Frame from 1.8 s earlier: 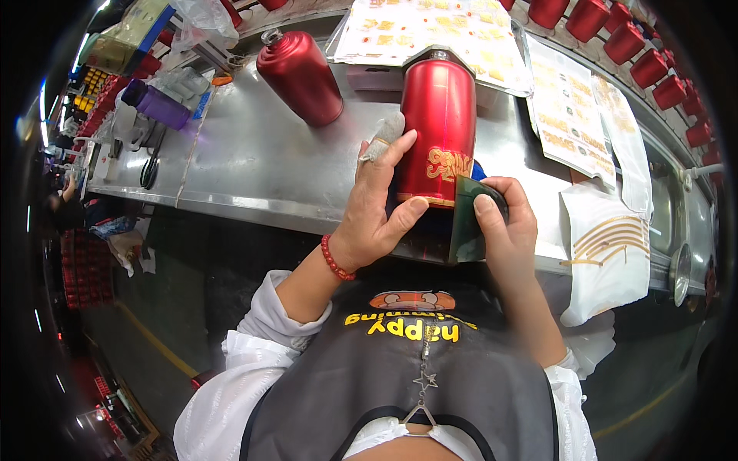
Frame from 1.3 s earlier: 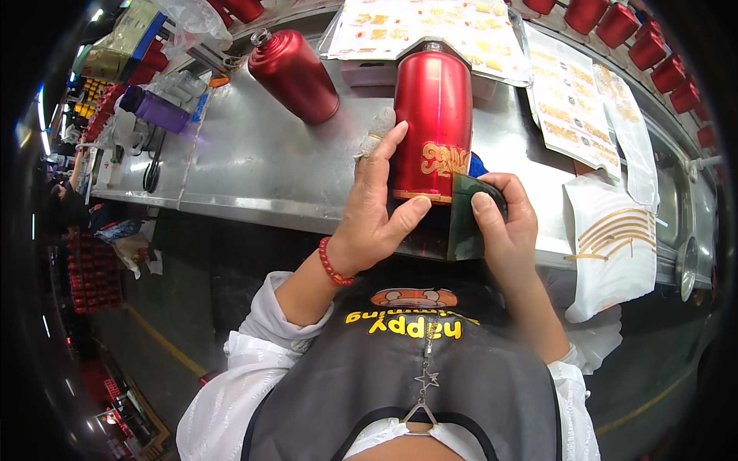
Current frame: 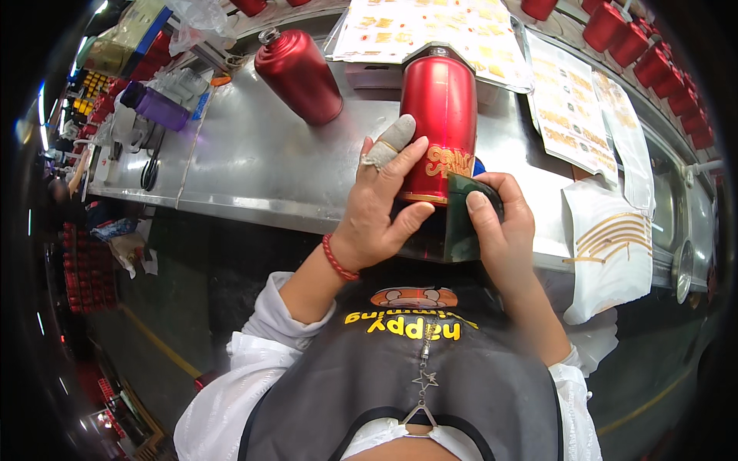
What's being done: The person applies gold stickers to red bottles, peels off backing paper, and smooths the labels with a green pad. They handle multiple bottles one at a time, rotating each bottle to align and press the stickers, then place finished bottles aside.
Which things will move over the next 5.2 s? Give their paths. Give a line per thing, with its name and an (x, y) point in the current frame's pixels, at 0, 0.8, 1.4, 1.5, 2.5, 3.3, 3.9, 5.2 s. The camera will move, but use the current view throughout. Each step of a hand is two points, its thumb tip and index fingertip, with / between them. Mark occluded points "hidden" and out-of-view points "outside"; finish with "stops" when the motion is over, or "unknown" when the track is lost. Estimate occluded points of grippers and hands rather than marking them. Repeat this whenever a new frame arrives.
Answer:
red bottle: (437, 127) (437, 127) (436, 127) (436, 127) (430, 128) (421, 137) (403, 144) (442, 131)
green smoothing pad: (469, 216) (465, 218) (461, 219) (457, 217) (461, 221) (475, 126) (475, 126) hidden
left hand: (431, 207)/(423, 140) (432, 198)/(407, 126) (423, 210)/(402, 130) (421, 211)/(406, 132) (416, 209)/(392, 146) (407, 214)/(370, 147) (397, 226)/(354, 152) (440, 213)/(397, 130)

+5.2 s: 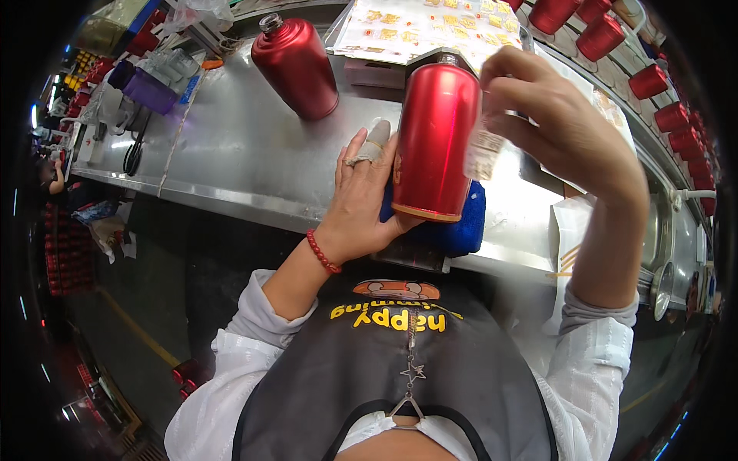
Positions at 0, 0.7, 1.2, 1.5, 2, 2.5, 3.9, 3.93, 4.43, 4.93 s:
green smoothing pad: hidden hidden hidden hidden hidden hidden (502, 146) (504, 143) (475, 152) (511, 97)
gold square-character sticker: (482, 152) (446, 130) (442, 133) (445, 127) (439, 131) (441, 130) (442, 131) (442, 129) stops
left hand: (427, 220)/(390, 133) (431, 232)/(460, 234) (399, 199)/(388, 143) (444, 135)/(406, 77) (430, 118)/(406, 83) (432, 123)/(406, 82) (432, 128)/(406, 82) (433, 128)/(406, 82) (420, 167)/(423, 95) (434, 149)/(455, 96)
right hand: (495, 120)/(501, 111) (450, 101)/(462, 93) (447, 108)/(458, 97) (454, 95)/(461, 87) (452, 153)/(450, 106) (451, 158)/(448, 109) (472, 152)/(475, 113) (479, 143)/(486, 114) (460, 162)/(469, 142) (490, 71)/(503, 67)

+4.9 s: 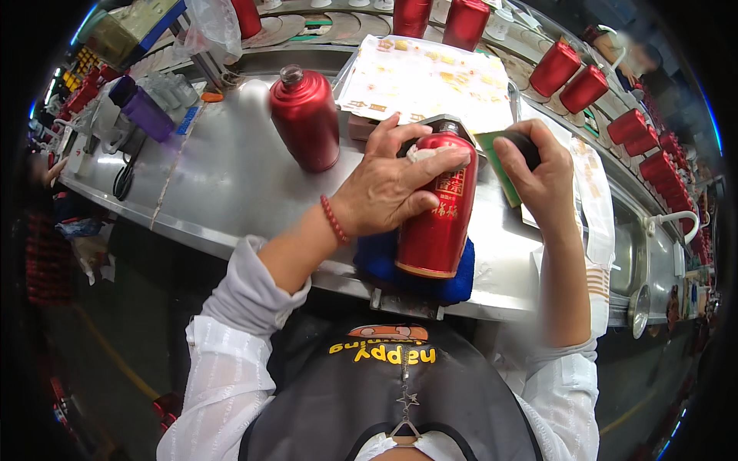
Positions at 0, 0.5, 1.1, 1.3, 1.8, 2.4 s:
red bottle: (438, 203) (433, 203) (436, 201) (432, 208) (199, 379) (265, 454)
green smoothing pad: (505, 164) (452, 203) (509, 179) (525, 172) (362, 141) (253, 215)
gold square-character sticker: (447, 194) (449, 190) (450, 187) (445, 183) (215, 380) hidden
left hand: (442, 217)/(460, 166) (396, 288)/(412, 243) (455, 122)/(455, 138) (441, 120)/(437, 139) (171, 379)/(165, 373) outside
right hand: (492, 144)/(503, 139) (435, 208)/(437, 194) (497, 213)/(500, 197) (528, 166)/(523, 148) (350, 118)/(318, 103) (226, 211)/(219, 194)

